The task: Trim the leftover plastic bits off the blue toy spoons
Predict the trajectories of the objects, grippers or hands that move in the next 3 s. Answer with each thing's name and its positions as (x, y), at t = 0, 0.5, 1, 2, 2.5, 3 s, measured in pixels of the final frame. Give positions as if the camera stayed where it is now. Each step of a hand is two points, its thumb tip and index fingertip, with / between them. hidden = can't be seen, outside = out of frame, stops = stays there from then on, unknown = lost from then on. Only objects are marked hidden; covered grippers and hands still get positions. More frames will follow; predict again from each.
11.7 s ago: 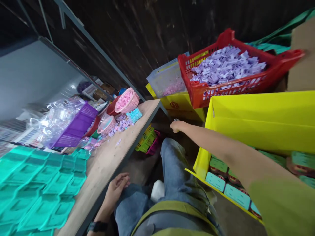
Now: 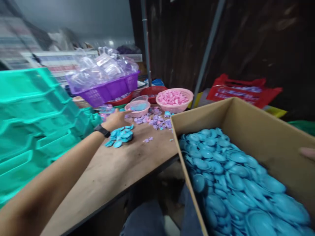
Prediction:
cardboard box of blue toy dishes: hidden hidden hidden (249, 188) (245, 188) (246, 162)

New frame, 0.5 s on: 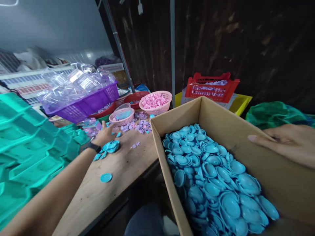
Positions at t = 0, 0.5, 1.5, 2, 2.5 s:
cardboard box of blue toy dishes: hidden hidden (213, 169) (208, 170) (206, 148)
left hand: (116, 132)/(116, 125) (115, 151)/(112, 141) (208, 179)/(218, 155) unknown

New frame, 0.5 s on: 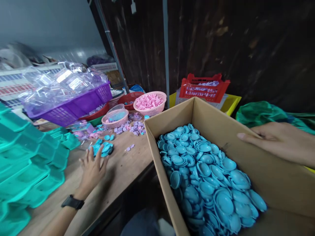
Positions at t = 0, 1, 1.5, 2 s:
cardboard box of blue toy dishes: hidden (207, 169) (202, 170) (200, 148)
left hand: (108, 155)/(105, 145) (203, 179)/(211, 154) unknown

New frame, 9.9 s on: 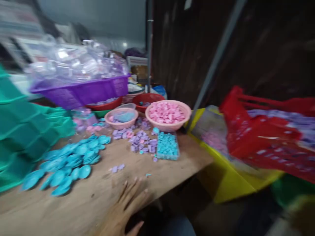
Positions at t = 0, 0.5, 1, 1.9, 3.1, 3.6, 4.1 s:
left hand: (138, 218)/(149, 192) outside outside (220, 228)/outside unknown

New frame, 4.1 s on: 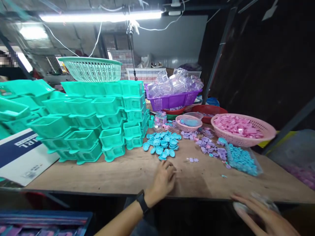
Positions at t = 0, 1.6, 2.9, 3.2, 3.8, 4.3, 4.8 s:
bunch of tiny blue toy spoons: hidden hidden (188, 129) (178, 158) (178, 161) stops
blue oval toy dish: hidden hidden hidden hidden (161, 162) (160, 170) (166, 170)

